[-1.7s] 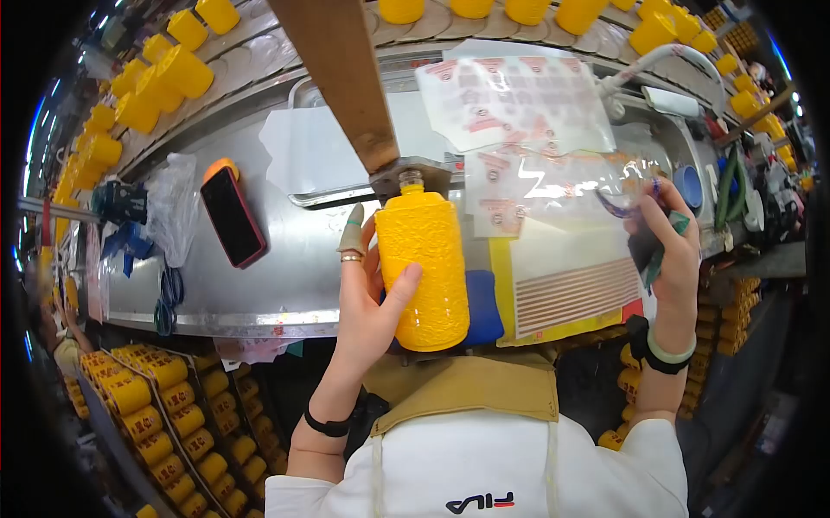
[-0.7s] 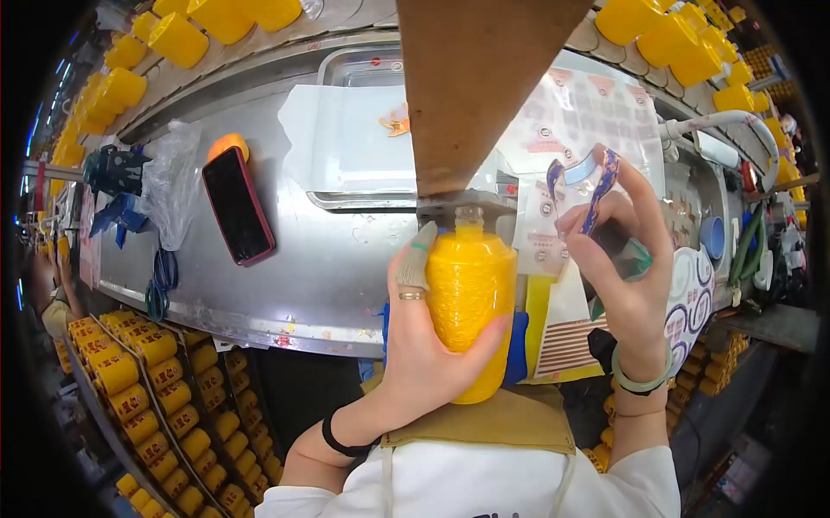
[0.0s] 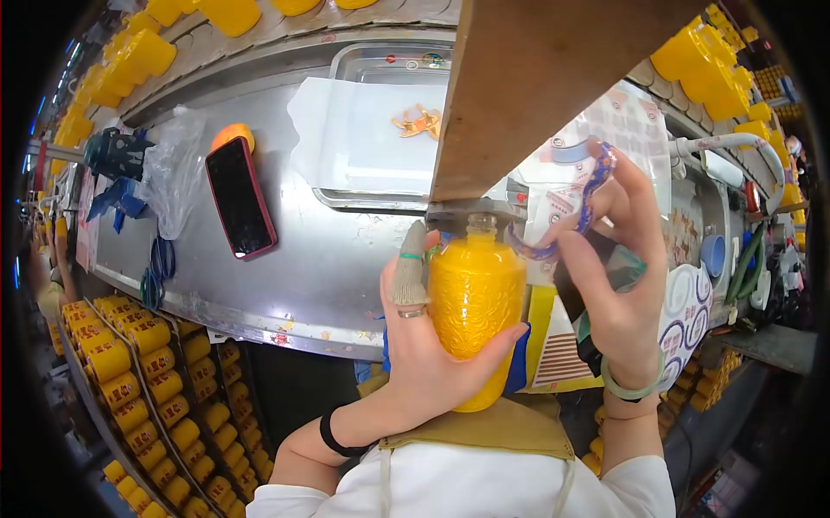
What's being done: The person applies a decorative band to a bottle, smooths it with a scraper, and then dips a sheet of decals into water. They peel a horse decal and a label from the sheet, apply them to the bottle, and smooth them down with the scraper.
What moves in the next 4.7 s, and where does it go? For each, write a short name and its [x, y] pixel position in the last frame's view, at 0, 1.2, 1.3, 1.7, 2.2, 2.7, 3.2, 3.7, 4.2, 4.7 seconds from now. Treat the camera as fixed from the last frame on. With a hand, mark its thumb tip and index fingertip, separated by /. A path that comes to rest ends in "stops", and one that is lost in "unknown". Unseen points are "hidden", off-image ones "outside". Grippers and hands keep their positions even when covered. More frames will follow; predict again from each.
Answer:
blue patterned decal band: [593, 189] [533, 226] [540, 231] [499, 258] [488, 258] [498, 257] [492, 260] [491, 262] [489, 259] [497, 260]
dark green scraper: [615, 276] [564, 259] [570, 258] [593, 289] [582, 290] [567, 303] [564, 306] [573, 309] [602, 295] [575, 307]
left hand: [503, 327]/[419, 234] [500, 321]/[464, 246] [504, 321]/[471, 253] [500, 321]/[468, 261] [471, 323]/[439, 243] [508, 326]/[491, 258] [506, 335]/[479, 257] [501, 341]/[467, 260] [487, 337]/[449, 246] [493, 328]/[467, 262]
right hand: [569, 236]/[600, 147] [518, 255]/[534, 175] [523, 256]/[536, 188] [544, 266]/[554, 238] [540, 271]/[537, 262] [520, 281]/[518, 263] [519, 288]/[511, 262] [527, 290]/[522, 262] [560, 274]/[567, 251] [538, 285]/[535, 267]

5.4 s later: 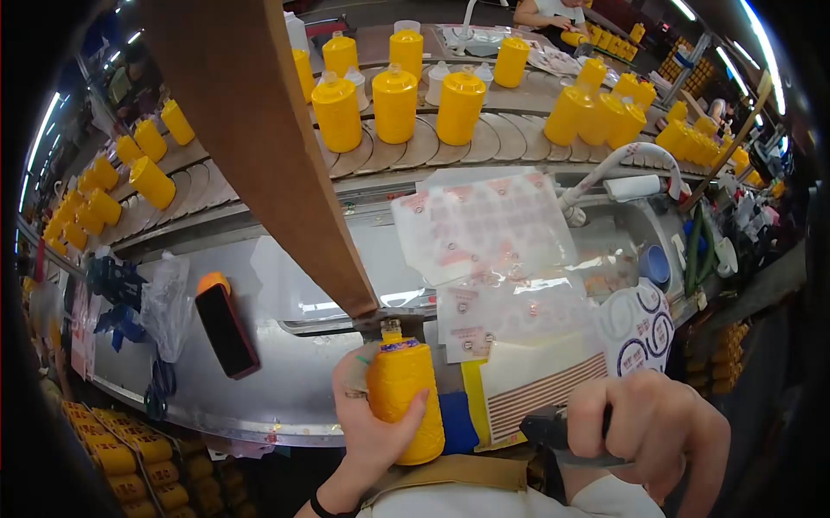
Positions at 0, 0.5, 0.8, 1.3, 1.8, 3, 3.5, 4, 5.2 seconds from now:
blue patterned decal band: [398, 346] [399, 345] [398, 344] [390, 344] [394, 343] [380, 343] [392, 346] [390, 346] [403, 341]
dark green scraper: [599, 434] [614, 453] [601, 457] hidden hidden [433, 372] [456, 377] [447, 378] hidden
left hand: [416, 393]/[376, 352] [416, 392]/[376, 352] [417, 393]/[375, 351] [397, 393]/[361, 348] [412, 393]/[374, 347] [427, 398]/[367, 343] [418, 400]/[367, 343] [418, 399]/[368, 345] [332, 368]/[363, 326]

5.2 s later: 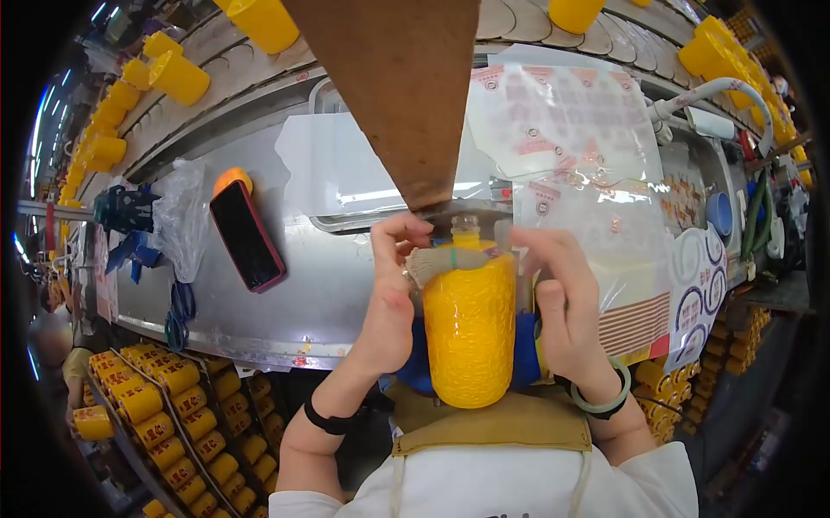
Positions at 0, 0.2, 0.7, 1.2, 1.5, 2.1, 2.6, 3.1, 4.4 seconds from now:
blue patterned decal band: [490, 253] [480, 255] [468, 257] [480, 255] [482, 250] [481, 250] [490, 253] stops
dark green scraper: hidden hidden [519, 374] [516, 367] [517, 396] [508, 391] hidden hidden [512, 393]
left hand: [390, 296]/[427, 226] [330, 258]/[429, 236] [343, 285]/[425, 230] [345, 266]/[444, 246] [337, 252]/[444, 252] [354, 246]/[416, 237] [369, 241]/[423, 236] [378, 241]/[432, 234] [384, 246]/[432, 238]
right hand: [524, 281]/[508, 240] [550, 310]/[531, 270] [480, 384]/[515, 293] [483, 369]/[525, 287] [501, 378]/[515, 310] [496, 384]/[516, 309] [489, 395]/[515, 320] [505, 380]/[522, 307] [499, 376]/[516, 313]

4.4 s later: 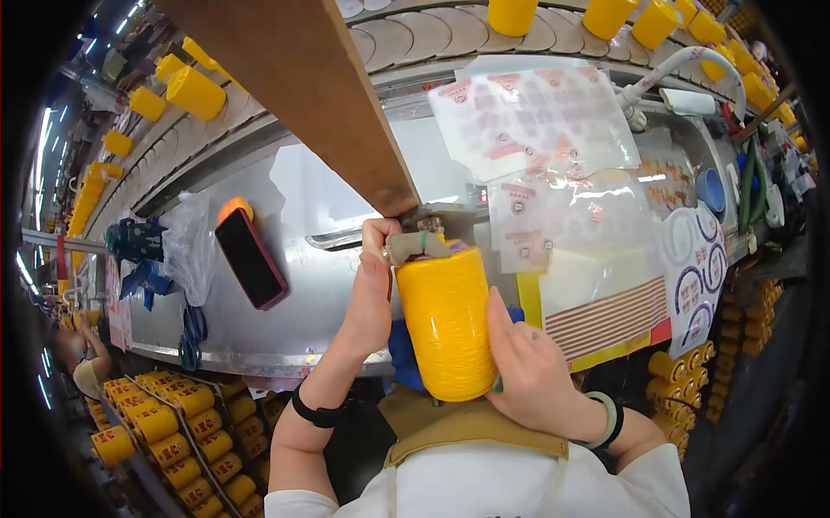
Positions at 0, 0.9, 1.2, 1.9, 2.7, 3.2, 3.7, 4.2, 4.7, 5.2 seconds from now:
yellow embossed bottle: [446, 317] [455, 318] [457, 321] [468, 326] [458, 321] [455, 321] [451, 320] stops
blue patterned decal band: [455, 245] [454, 248] [454, 249] [456, 255] [445, 248] [443, 248] [439, 248] [437, 246] [436, 248] [433, 254]
dark green scraper: [498, 383] [504, 395] [505, 393] hidden hidden [602, 303] [604, 304] [616, 322] [536, 407] [529, 400]
thin copper decal strip: hidden hidden hidden hidden hidden [605, 305] [582, 305] [571, 305] [473, 403] [464, 398]
left hand: [357, 247]/[406, 242] [458, 291]/[451, 246] [466, 288]/[434, 237] [504, 386]/[428, 320] [500, 381]/[423, 311] [497, 384]/[425, 315] [488, 385]/[408, 318] [480, 380]/[407, 323] [471, 392]/[410, 333] [455, 395]/[408, 337]
right hand: [486, 369]/[491, 303] [502, 376]/[487, 318] [501, 380]/[488, 320] outside outside/[475, 476] [579, 304]/[587, 295] [580, 306]/[585, 297] [590, 311]/[594, 309] [493, 404]/[501, 398] [483, 397]/[495, 394]

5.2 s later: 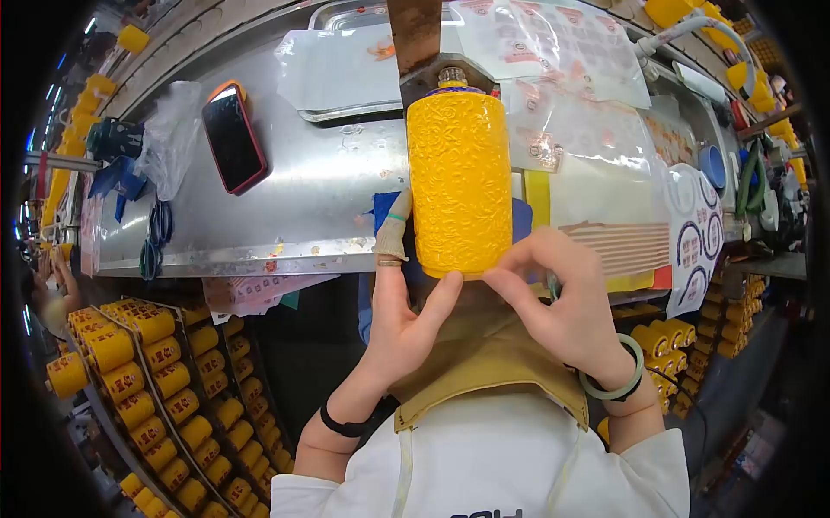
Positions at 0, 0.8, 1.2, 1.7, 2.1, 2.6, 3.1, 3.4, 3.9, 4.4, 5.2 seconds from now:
dark green scraper: [554, 286] [554, 278] [555, 277] [563, 275] [572, 274] [574, 273] [573, 272] [583, 276] [571, 271] stops
thin copper decal strip: [472, 277] [476, 278] [475, 277] [485, 276] [487, 276] [487, 277] [481, 276] [492, 275] [493, 275] [487, 274] [498, 271]
left hand: [458, 277]/[407, 196] [460, 281]/[424, 245] [455, 278]/[451, 267] [452, 282]/[464, 272] [450, 271]/[459, 269] [452, 269]/[452, 263] [446, 268]/[424, 242] [448, 275]/[459, 278] [447, 275]/[467, 271] [440, 271]/[450, 263] [471, 274]/[479, 261]
right hand: [495, 279]/[511, 276] [495, 277]/[506, 270] [498, 275]/[507, 271] [510, 276]/[515, 271] [522, 274]/[527, 269] [528, 272]/[531, 270] [528, 269]/[530, 267] [534, 271]/[539, 271] [525, 269]/[530, 266] stops

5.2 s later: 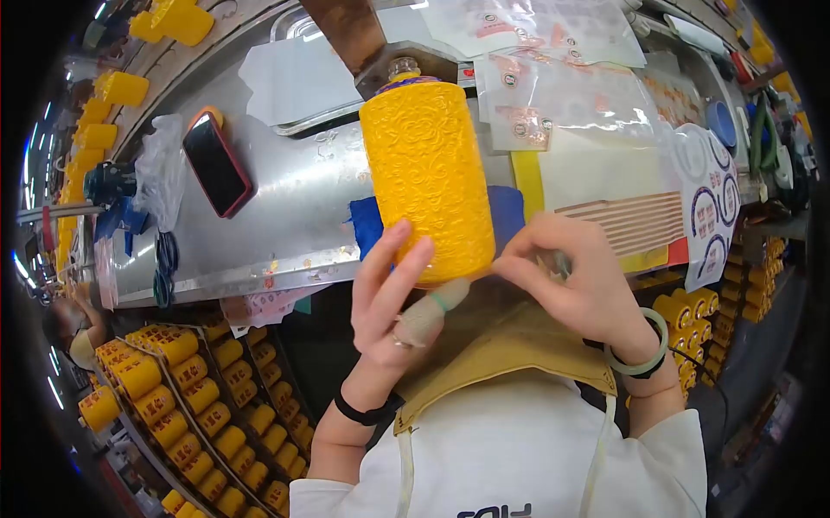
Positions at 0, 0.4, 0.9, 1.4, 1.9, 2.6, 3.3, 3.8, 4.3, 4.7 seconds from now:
dark green scraper: [558, 264] [558, 264] [559, 267] [549, 264] [561, 256] [530, 260] [589, 243] [554, 413] [467, 404] [419, 394]
thin copper decal strip: [477, 275] [470, 279] [469, 279] [462, 281] [460, 281] [452, 284] [466, 279] [476, 279] hidden hidden
left hand: [452, 278]/[454, 267] [430, 283]/[440, 277] [434, 277]/[424, 260] [429, 274]/[426, 264] [436, 274]/[427, 262] [424, 273]/[434, 272] [427, 273]/[447, 275] [451, 275]/[446, 251] [474, 276]/[481, 276] [474, 278]/[414, 239]
right hand: [507, 268]/[513, 260] [507, 268]/[511, 262] [504, 272]/[510, 265] [497, 272]/[504, 266] [509, 257]/[516, 251] [474, 271]/[496, 248] [538, 229]/[536, 225] [456, 499]/[450, 470] outside/[388, 512] [414, 492]/[385, 453]

